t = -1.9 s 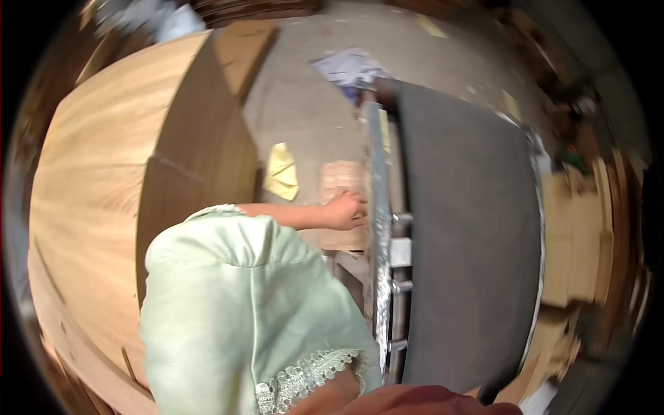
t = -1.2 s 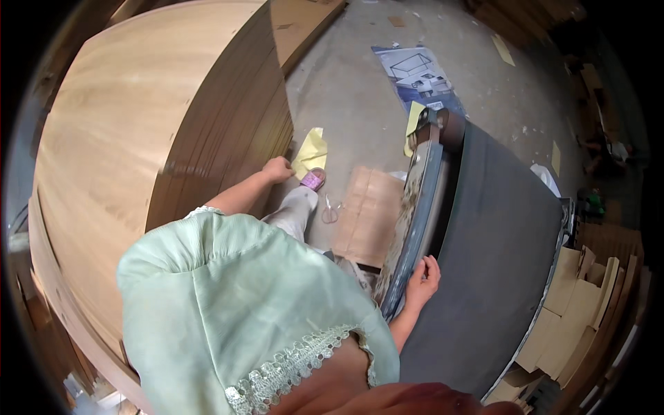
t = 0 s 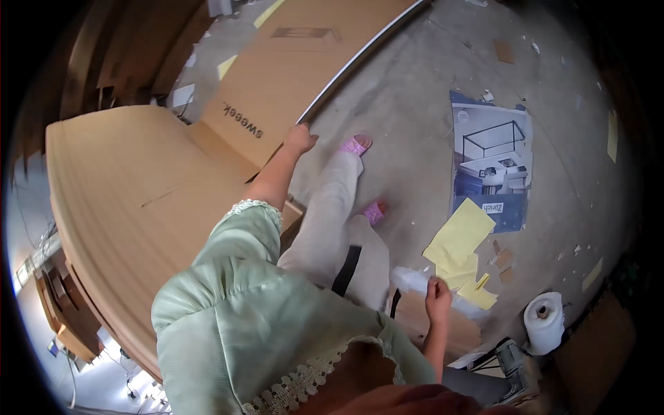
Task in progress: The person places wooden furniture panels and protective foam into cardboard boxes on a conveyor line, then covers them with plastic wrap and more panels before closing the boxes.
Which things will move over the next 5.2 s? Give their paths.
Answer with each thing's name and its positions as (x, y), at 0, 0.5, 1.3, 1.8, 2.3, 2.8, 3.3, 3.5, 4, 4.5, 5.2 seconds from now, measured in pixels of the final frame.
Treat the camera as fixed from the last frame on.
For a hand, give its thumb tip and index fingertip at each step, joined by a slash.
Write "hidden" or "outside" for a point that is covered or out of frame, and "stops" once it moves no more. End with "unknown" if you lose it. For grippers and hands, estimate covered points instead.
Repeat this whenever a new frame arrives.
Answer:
long foam-lined cardboard box printed 'sweeek': (296, 52) (304, 51) outside (635, 245) outside outside outside outside outside outside outside
left hand: (316, 136)/(305, 129) (325, 92)/(319, 91) (366, 19)/(354, 22) (525, 249)/(521, 218) outside outside outside outside outside outside outside
right hand: (432, 282)/(433, 279) (416, 262)/(413, 264) (409, 83)/(389, 90) (464, 175)/(449, 147) (494, 342)/(509, 327) (315, 390)/(324, 390) (251, 391)/(256, 393) (267, 412)/(272, 409) outside outside outside

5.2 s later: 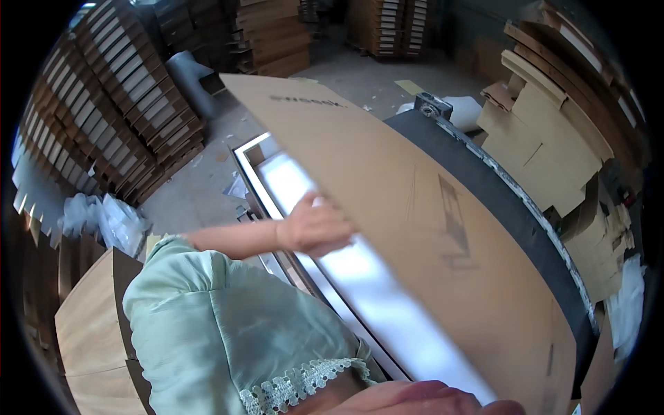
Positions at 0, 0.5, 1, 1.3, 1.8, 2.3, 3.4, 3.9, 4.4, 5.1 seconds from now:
long foam-lined cardboard box printed 'sweeek': (399, 249) (423, 271) (446, 304) (430, 255) stops
narrow wooden panel with two round holes: hidden hidden hidden hidden hidden hidden outside (321, 293) (375, 254) (403, 242)
left hand: (347, 234)/(356, 227) (508, 179)/(512, 151) (383, 288)/(406, 280) (390, 288)/(411, 278) (405, 290)/(422, 280) outside (279, 349)/(305, 364) (285, 164)/(290, 169) (301, 150)/(291, 151) (332, 154)/(322, 155)

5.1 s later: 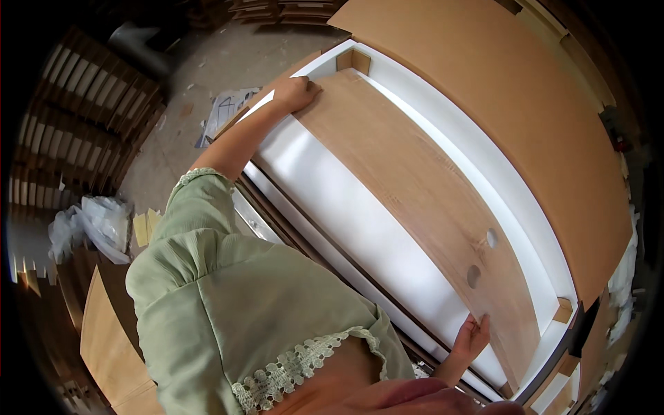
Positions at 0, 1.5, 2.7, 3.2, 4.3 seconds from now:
long foam-lined cardboard box printed 'sweeek': (415, 218) (486, 273) (486, 331) (504, 369) (504, 369)
narrow wooden panel with two round holes: (431, 197) (490, 269) (499, 332) stops
wide wooden panel with a groove: (109, 348) (109, 348) (109, 348) (109, 348) (80, 341)
left hand: (319, 86)/(305, 88) (422, 224)/(441, 205) (448, 361)/(457, 355) (463, 353)/(483, 357) (125, 324)/(121, 338)
right hand: (489, 315)/(488, 306) (304, 397)/(304, 397) (310, 414)/(313, 414) (142, 383)/(141, 390) (82, 262)/(85, 254)

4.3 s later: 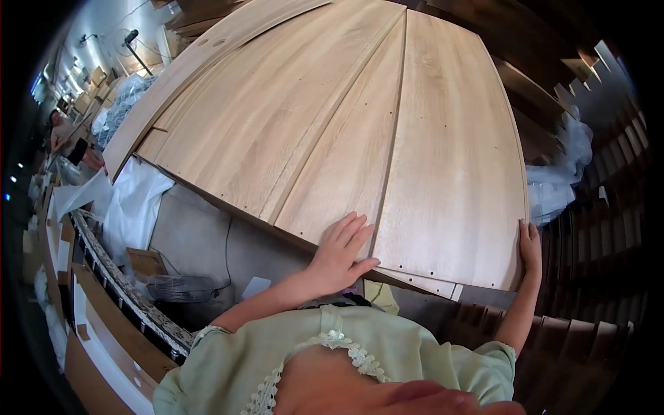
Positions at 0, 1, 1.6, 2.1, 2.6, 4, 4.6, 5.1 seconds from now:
wide wooden panel with a groove: (451, 150) (440, 199) (303, 221) (262, 231) (243, 248) (142, 370) (139, 378) (152, 382)
left hand: (372, 260)/(372, 227) (324, 277)/(327, 268) (185, 208)/(188, 214) (120, 246)/(130, 267) (178, 184)/(178, 199) (132, 409)/outside outside (153, 412)/(162, 414)
right hand: (522, 220)/(525, 223) (499, 269)/(491, 275) (423, 287)/(405, 275) (378, 262)/(354, 262) (366, 247)/(340, 242) (113, 312)/(120, 321) (99, 331)/(108, 338) (109, 348)/(117, 351)

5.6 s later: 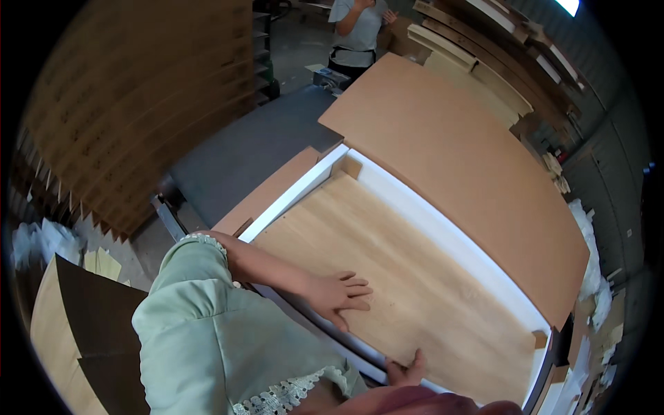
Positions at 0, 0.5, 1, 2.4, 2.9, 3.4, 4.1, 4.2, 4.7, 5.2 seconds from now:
long foam-lined cardboard box printed 'sweeek': (410, 270) (410, 270) (371, 313) (457, 348) (456, 337) (471, 349) (487, 352) (483, 345) (505, 372) (515, 376)
wide wooden panel with a groove: (405, 275) (403, 287) (387, 301) (452, 337) (453, 336) (465, 345) (494, 366) (493, 362) (510, 379) (520, 379)
left hand: (345, 326)/(368, 305) (343, 329)/(360, 321) (254, 249)/(260, 213) (369, 341)/(398, 336) (393, 355)/(417, 338) (441, 378)/(457, 364) (489, 407)/(506, 394) (499, 410)/(514, 402) (509, 412)/(519, 411) (511, 412)/(520, 411)
right hand: (421, 348)/(414, 340) (427, 358)/(416, 353) (427, 359)/(419, 353) (458, 394)/(453, 396) (462, 395)/(458, 397) outside outside outside outside outside

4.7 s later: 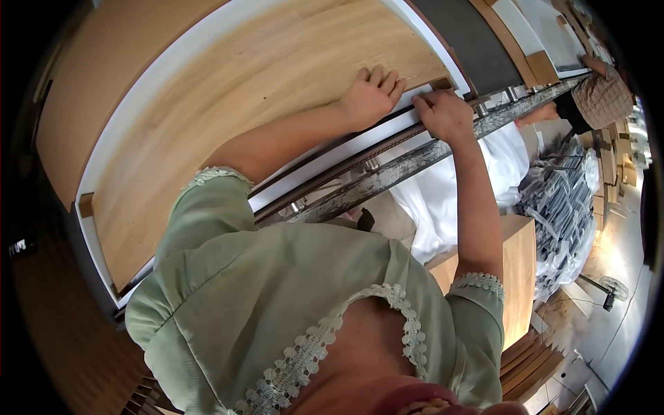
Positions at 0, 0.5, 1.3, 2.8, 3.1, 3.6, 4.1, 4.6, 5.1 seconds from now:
long foam-lined cardboard box printed 'sweeek': (239, 104) (257, 85) (221, 113) (227, 105) (222, 128) (194, 137) stops
wide wooden panel with a groove: (244, 104) (261, 81) (230, 116) (247, 117) (225, 133) (225, 126) (252, 90) stops
left hand: (384, 99)/(402, 80) (386, 97)/(405, 78) (332, 137)/(330, 101) (258, 197)/(242, 149) (266, 196)/(252, 148) (271, 183)/(263, 136) (250, 190)/(251, 137) (248, 164)/(247, 122) (454, 194)/(467, 184)
right hand: (419, 99)/(427, 107) (452, 78)/(465, 67) (470, 83)/(474, 71) outside outside (366, 27)/(355, 12) (472, 115)/(474, 101) (393, 262)/(396, 261) (404, 289)/(402, 289)

